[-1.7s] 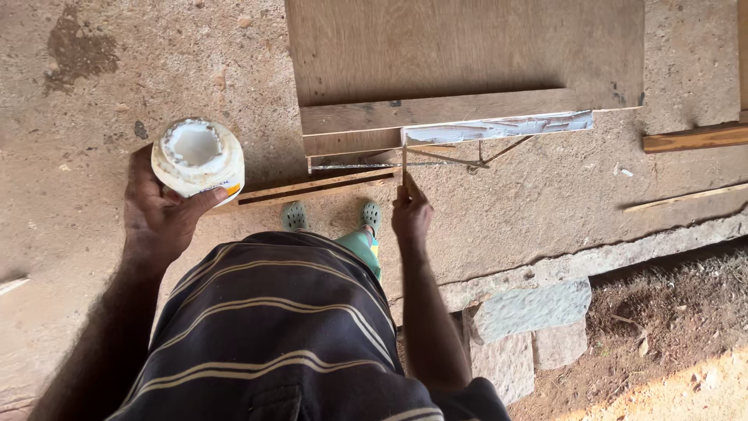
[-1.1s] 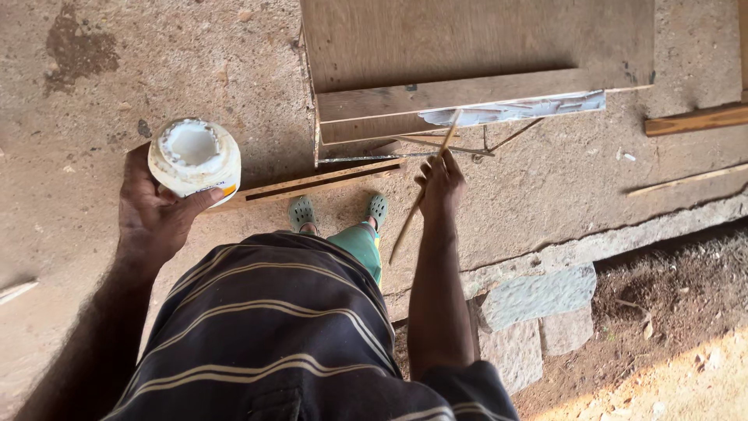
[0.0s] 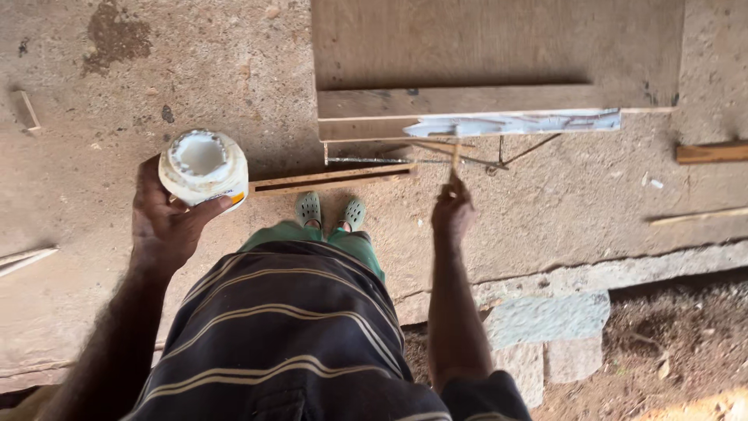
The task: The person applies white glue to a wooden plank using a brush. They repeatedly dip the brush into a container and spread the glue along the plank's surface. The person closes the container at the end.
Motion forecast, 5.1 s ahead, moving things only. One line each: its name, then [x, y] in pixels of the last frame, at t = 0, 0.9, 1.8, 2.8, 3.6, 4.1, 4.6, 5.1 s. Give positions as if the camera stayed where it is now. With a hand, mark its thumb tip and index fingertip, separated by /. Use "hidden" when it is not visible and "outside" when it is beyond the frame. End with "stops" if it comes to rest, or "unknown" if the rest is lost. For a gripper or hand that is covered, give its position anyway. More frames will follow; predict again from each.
white glue container: [203, 171] [131, 160] [93, 137] [118, 155] [134, 157] [206, 151] [211, 154] [166, 131]
long wooden-handled brush: [453, 196] [403, 194] [415, 191] [383, 202] [425, 197] [370, 201] [366, 218] [424, 213]
left hand: [226, 198]/[189, 156] [152, 190]/[117, 140] [112, 172]/[80, 111] [136, 185]/[102, 133] [150, 188]/[118, 136] [209, 178]/[172, 121] [208, 181]/[178, 124] [184, 169]/[148, 105]
right hand: [445, 186]/[445, 177] [406, 172]/[417, 155] [421, 172]/[441, 161] [384, 193]/[387, 171] [416, 186]/[415, 180] [356, 195]/[356, 181] [307, 198]/[324, 183] [418, 190]/[418, 182]

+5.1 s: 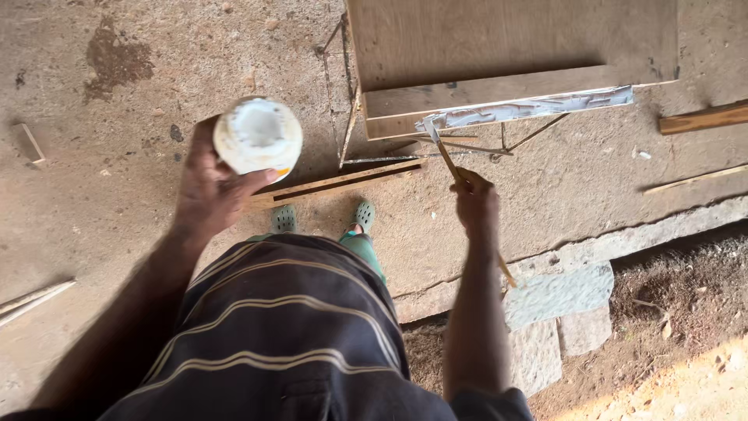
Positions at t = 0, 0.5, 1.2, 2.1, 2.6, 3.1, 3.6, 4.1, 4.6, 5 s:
white glue container: [258, 139] [213, 158] [202, 149] [145, 165] [121, 164] [120, 163] [136, 155] [138, 153] [173, 143] [185, 141]
long wooden-handled brush: [467, 199] [459, 186] [403, 191] [326, 162] [314, 155] [378, 195] [367, 214] [432, 198] [434, 192] [380, 208]
left hand: [276, 173]/[240, 116] [236, 187]/[199, 143] [222, 180]/[186, 138] [161, 194]/[129, 142] [139, 193]/[104, 147] [135, 191]/[102, 149] [152, 183]/[116, 135] [157, 183]/[120, 135] [186, 171]/[151, 121] [202, 171]/[166, 121]
right hand: [461, 178]/[457, 170] [454, 179]/[460, 167] [399, 181]/[393, 179] [328, 153]/[340, 146] [334, 131]/[348, 133] [377, 183]/[382, 176] [370, 205]/[370, 193] [427, 186]/[426, 185] [432, 173]/[430, 170] [383, 192]/[382, 181]

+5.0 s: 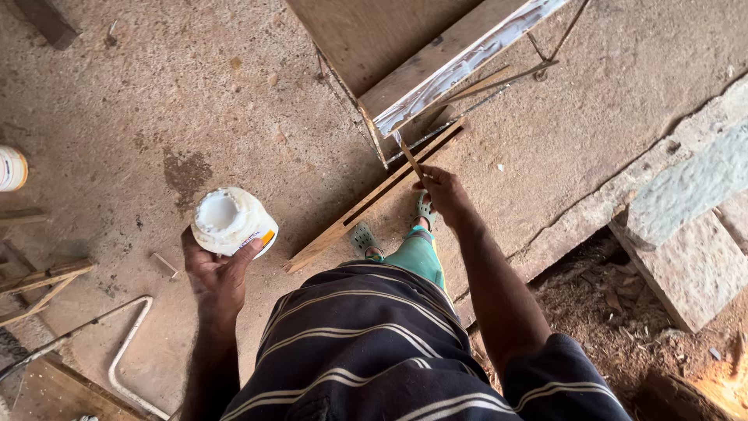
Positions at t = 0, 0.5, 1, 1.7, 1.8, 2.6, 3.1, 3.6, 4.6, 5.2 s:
white glue container: [234, 223] [271, 216] [293, 220] [226, 213] [224, 216] [223, 222] [226, 223] [230, 224] [263, 194] [299, 174]
long wooden-handled brush: [431, 192] [446, 201] [422, 211] [465, 190] [459, 182] [476, 170] [476, 170] [455, 183] [480, 163] [486, 162]
left hand: [256, 240]/[214, 214] [282, 234]/[242, 205] [298, 238]/[262, 205] [249, 235]/[204, 201] [247, 239]/[201, 205] [246, 241]/[205, 205] [246, 242]/[206, 210] [250, 242]/[212, 206] [281, 214]/[245, 175] [317, 193]/[282, 158]
right hand: [427, 176]/[421, 165] [424, 193]/[416, 179] [347, 211]/[347, 210] [438, 165]/[437, 168] [432, 156]/[430, 157] [463, 149]/[459, 146] [461, 136]/[459, 134] [441, 157]/[436, 158] [469, 133]/[466, 134] [483, 137]/[469, 143]

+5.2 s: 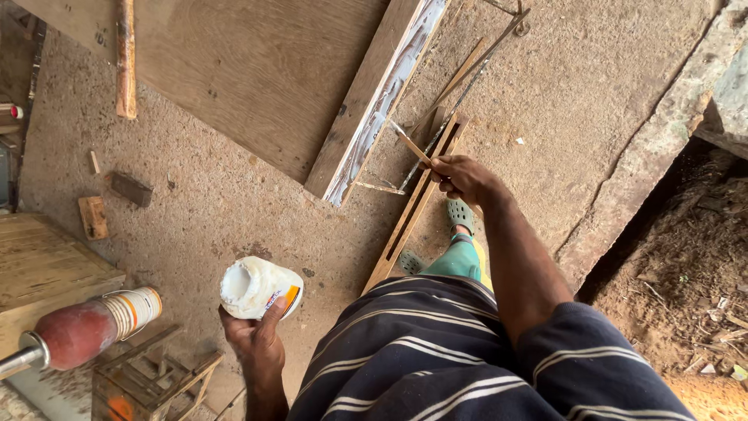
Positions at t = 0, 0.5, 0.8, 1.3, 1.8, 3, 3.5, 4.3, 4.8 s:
white glue container: [261, 289] [272, 266] [276, 257] [291, 221] [292, 170] [337, 124] [350, 137] [284, 158] [273, 179]
long wooden-handled brush: [450, 182] [459, 174] [475, 143] [478, 148] [421, 175] [460, 123] [522, 106] [534, 133] [479, 131]
left hand: [279, 299]/[243, 281] [290, 279]/[251, 261] [296, 267]/[256, 246] [308, 237]/[274, 212] [313, 195]/[272, 164] [351, 147]/[299, 126] [356, 161]/[312, 127] [309, 180]/[265, 148] [297, 198]/[248, 160]
right hand: [436, 161]/[425, 173] [429, 162]/[428, 158] [442, 128]/[440, 125] [447, 132]/[448, 130] [408, 174]/[402, 150] [426, 126]/[422, 108] [445, 125]/[436, 116] [499, 122]/[488, 104] [449, 110]/[442, 107]

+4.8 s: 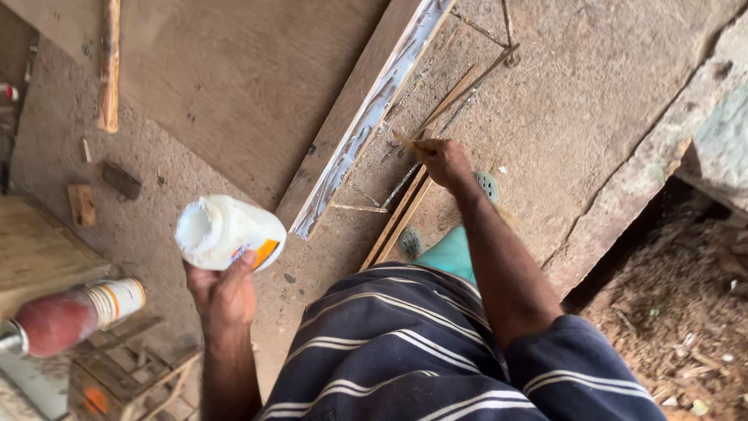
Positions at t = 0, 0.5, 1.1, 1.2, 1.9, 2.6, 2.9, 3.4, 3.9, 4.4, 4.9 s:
white glue container: [230, 233] [232, 243] [247, 230] [248, 226] [296, 196] [264, 167] [268, 165] [293, 153] [297, 158] [284, 154] [288, 145]
long wooden-handled brush: [451, 175] [448, 169] [459, 156] [454, 152] [463, 150] [473, 136] [484, 147] [497, 129] [507, 102] [504, 104] [513, 108]
left hand: [251, 253]/[207, 213] [251, 262]/[210, 224] [266, 250]/[223, 211] [268, 245]/[227, 206] [315, 214]/[270, 180] [283, 186]/[244, 151] [286, 185]/[249, 148] [312, 174]/[271, 137] [315, 177]/[274, 140] [302, 174]/[263, 136] [305, 165]/[266, 123]
right hand: [423, 152]/[418, 148] [417, 149]/[411, 146] [436, 136]/[431, 133] [432, 124]/[427, 121] [432, 134]/[424, 133] [453, 116]/[447, 110] [453, 125]/[448, 118] [469, 108]/[459, 104] [466, 93]/[465, 89] [456, 91]/[455, 92] [470, 80]/[461, 85]

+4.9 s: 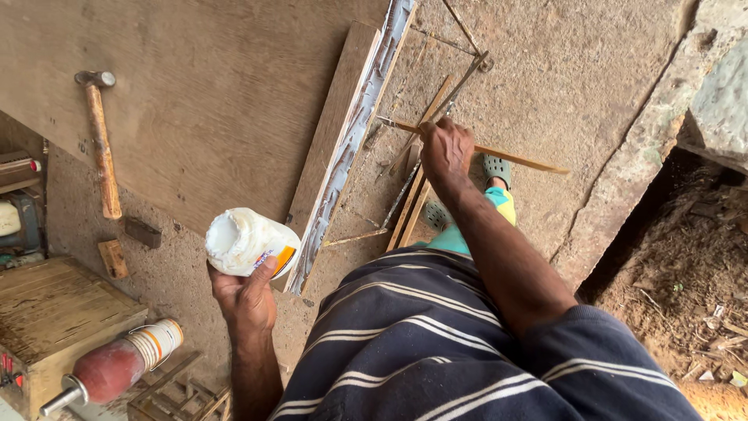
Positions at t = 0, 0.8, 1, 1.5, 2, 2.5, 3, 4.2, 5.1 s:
white glue container: [252, 243] [261, 237] [261, 240] [262, 235] [261, 233] [264, 229] [274, 225] [308, 179] [285, 163]
long wooden-handled brush: [471, 145] [449, 148] [452, 157] [443, 159] [446, 157] [451, 159] [467, 140] [473, 129] [517, 93]
left hand: [271, 258]/[230, 228] [281, 254]/[240, 225] [281, 255]/[240, 226] [280, 253]/[242, 225] [280, 249]/[239, 220] [283, 247]/[247, 219] [291, 240]/[254, 211] [330, 198]/[273, 174] [310, 182]/[263, 155]
right hand: [424, 126]/[418, 129] [409, 124]/[406, 123] [410, 136]/[409, 132] [409, 145]/[406, 143] [400, 143]/[399, 141] [415, 141]/[413, 142] [421, 118]/[421, 118] [391, 157]/[389, 150] [472, 80]/[467, 73]

